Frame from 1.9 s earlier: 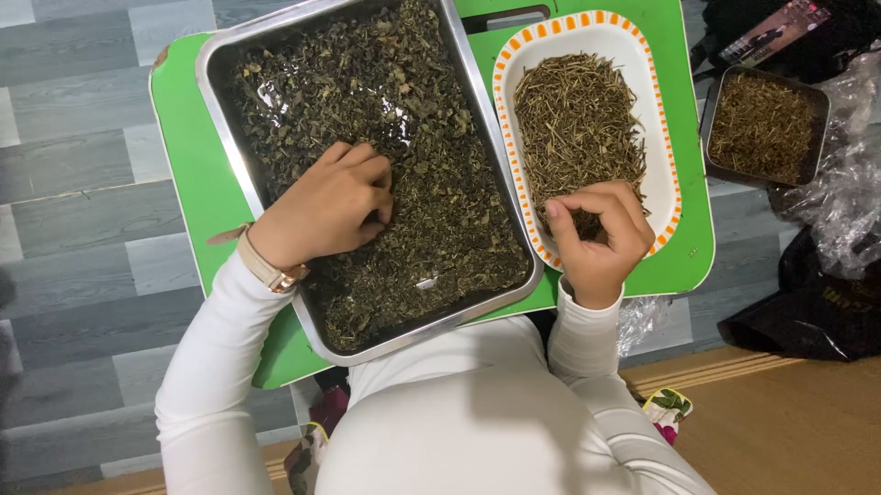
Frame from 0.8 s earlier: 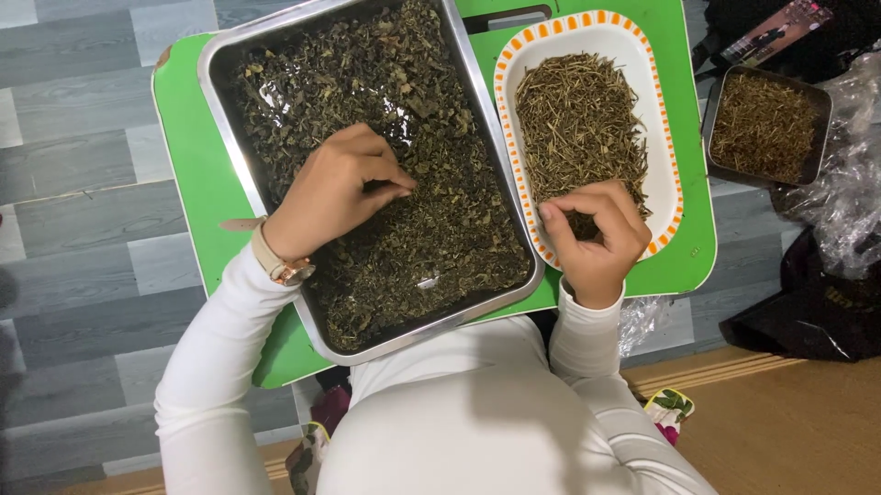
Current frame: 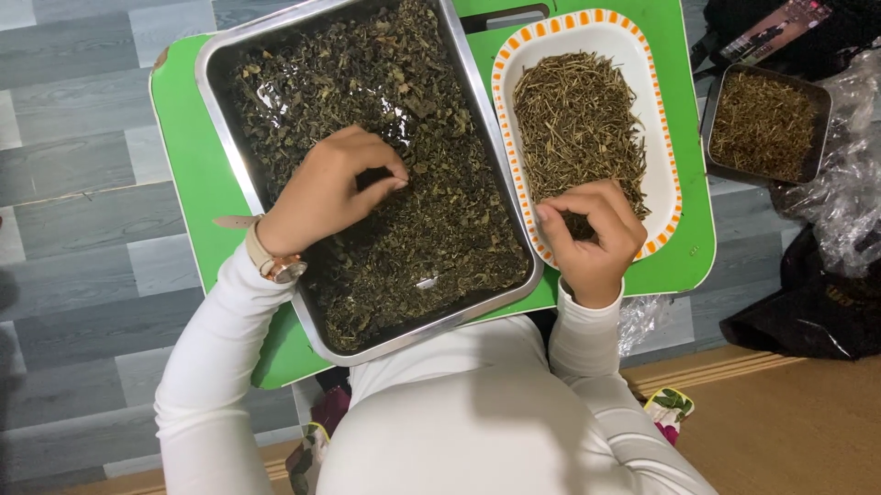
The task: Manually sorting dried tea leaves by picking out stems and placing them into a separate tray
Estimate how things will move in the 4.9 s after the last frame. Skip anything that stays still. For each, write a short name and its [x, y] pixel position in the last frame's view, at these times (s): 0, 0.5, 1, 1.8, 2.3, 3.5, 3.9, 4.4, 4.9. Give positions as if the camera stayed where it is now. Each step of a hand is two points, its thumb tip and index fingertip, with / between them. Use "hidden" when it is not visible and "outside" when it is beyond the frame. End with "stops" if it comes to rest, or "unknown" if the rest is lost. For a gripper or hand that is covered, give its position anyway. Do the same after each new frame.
small tea stem: hidden [410, 201] [437, 270] hidden hidden hidden hidden hidden hidden
left hand: [399, 184]/[402, 179] [403, 195]/[411, 195] [433, 272]/[456, 226] [425, 235]/[436, 208] [417, 234]/[424, 208] [408, 238]/[428, 210] [396, 211]/[410, 205] [368, 186]/[384, 172] [432, 232]/[440, 225]
right hand: [538, 198]/[547, 204] [533, 203]/[540, 209] [444, 271]/[443, 270] [503, 234]/[504, 242] [554, 184]/[556, 183] [540, 190]/[545, 186] stops

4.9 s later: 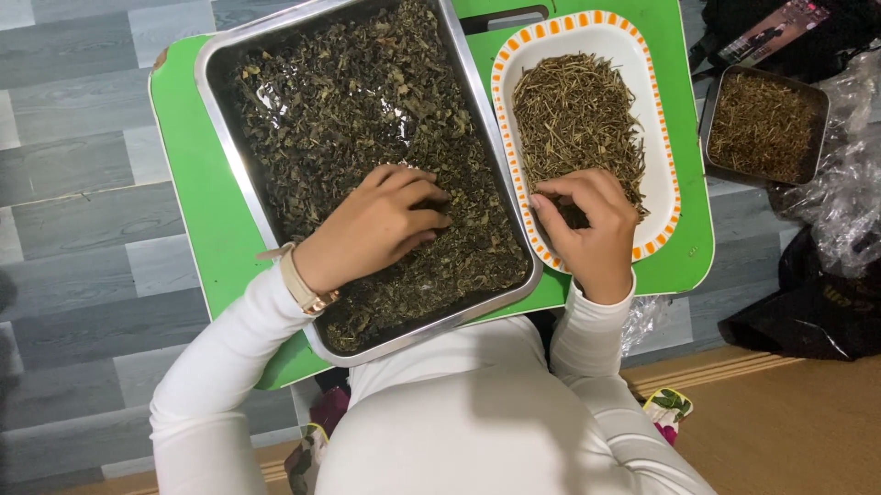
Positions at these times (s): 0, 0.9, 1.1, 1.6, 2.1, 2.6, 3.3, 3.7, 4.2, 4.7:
left hand: [431, 233]/[439, 225] [415, 221]/[430, 223] [410, 218]/[427, 222] [439, 259]/[455, 229] [442, 259]/[473, 257] [384, 194]/[406, 185] [382, 191]/[404, 167] [365, 165]/[381, 135] [357, 216]/[365, 182] [370, 221]/[375, 179]
right hand: [537, 193]/[542, 188] [533, 195]/[538, 190] [531, 196]/[538, 189] [529, 196]/[533, 188] [524, 201]/[528, 188] stops

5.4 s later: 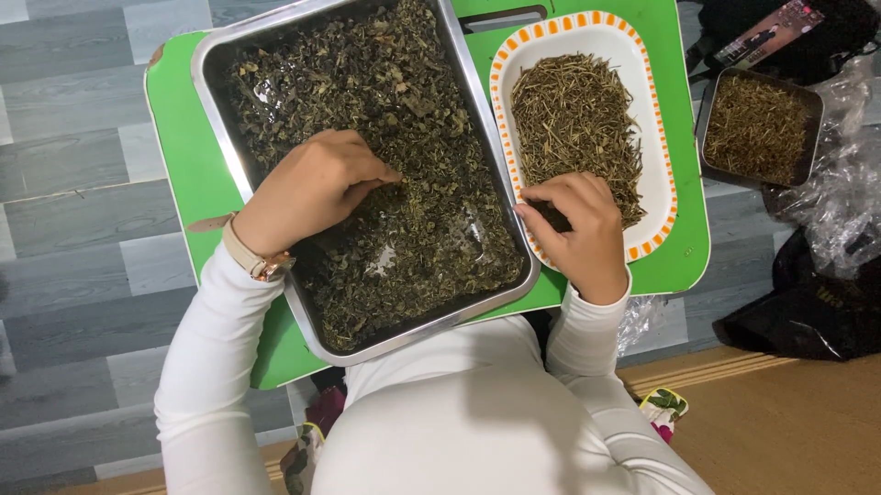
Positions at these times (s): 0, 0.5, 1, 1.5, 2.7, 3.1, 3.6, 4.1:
small tea stem: hidden hidden hidden hidden [413, 252] [427, 269] hidden hidden
left hand: [378, 185]/[387, 183] [409, 236]/[413, 215] [397, 220]/[415, 211] [400, 241]/[400, 234] [405, 251]/[406, 255] [417, 265]/[415, 263] [417, 276]/[436, 255] [408, 220]/[418, 207]
right hand: [520, 204]/[523, 194] [519, 204]/[521, 194] [519, 204]/[521, 194] [518, 205]/[521, 193] [522, 212]/[525, 208] [430, 275]/[433, 276] [583, 179]/[590, 184] [479, 236]/[477, 237]

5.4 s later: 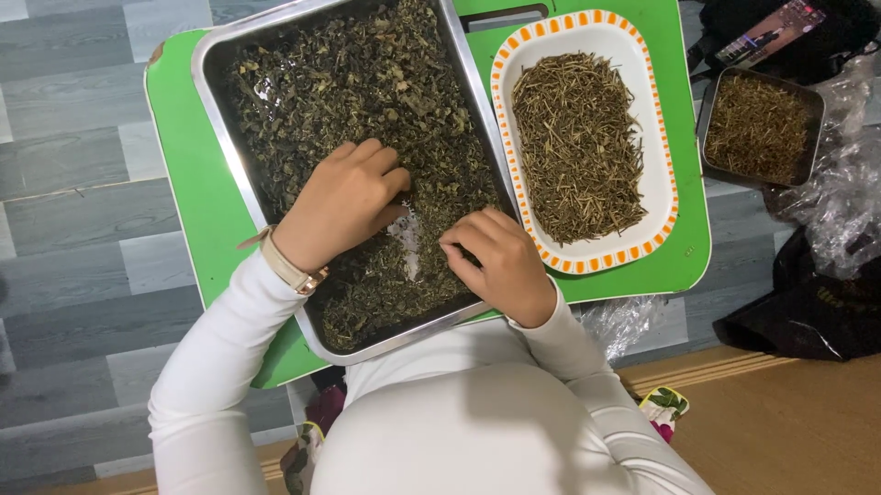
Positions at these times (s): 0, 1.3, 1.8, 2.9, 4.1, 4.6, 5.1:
left hand: [401, 206]/[397, 184] [403, 244]/[405, 239] [405, 245]/[403, 244] [421, 247]/[433, 222] [421, 251]/[433, 233] [407, 249]/[417, 243] [410, 252]/[414, 243]
right hand: [447, 243]/[445, 244] [448, 239]/[437, 241] [448, 240]/[436, 239] [439, 252]/[438, 251] [437, 248]/[435, 250] [436, 250]/[441, 245] [432, 259]/[436, 249]

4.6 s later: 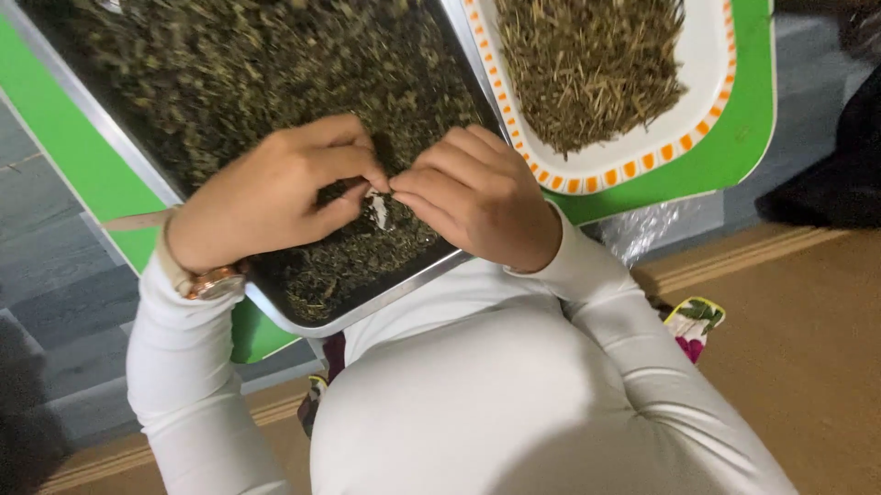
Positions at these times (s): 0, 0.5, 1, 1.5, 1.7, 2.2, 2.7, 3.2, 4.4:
left hand: [363, 194]/[374, 186] [366, 198]/[370, 187] [353, 205]/[364, 193] [349, 210]/[366, 202] [350, 210]/[365, 202] [349, 204]/[364, 193] [358, 206]/[375, 198] [422, 241]/[460, 235] [305, 242]/[298, 151]
right hand: [399, 192]/[402, 186] [393, 204]/[394, 192] [398, 207]/[394, 197] [402, 206]/[393, 197] [402, 205]/[396, 196] [409, 207]/[402, 205] [549, 103]/[565, 65] [532, 107]/[538, 86] [442, 222]/[445, 214]

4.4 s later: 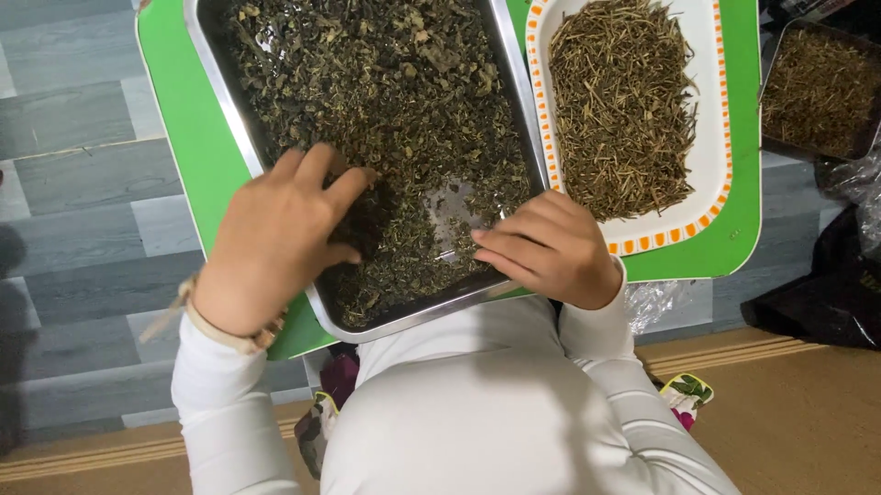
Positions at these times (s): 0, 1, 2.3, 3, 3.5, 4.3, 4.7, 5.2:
small tea stem: hidden hidden [435, 232] [526, 210] hidden hidden hidden hidden
left hand: [347, 250]/[357, 168] [400, 152]/[391, 154] [422, 226]/[415, 228] [408, 228]/[407, 222] [409, 225]/[405, 222] [413, 210]/[426, 216] [413, 211]/[420, 217] [419, 214]/[431, 205]
right hand: [477, 248]/[481, 241] [430, 288]/[428, 264] [446, 235]/[443, 238] [534, 202]/[531, 207] [613, 155]/[624, 150] [563, 332]/[577, 332] [567, 328]/[578, 327] [568, 327]/[573, 328]

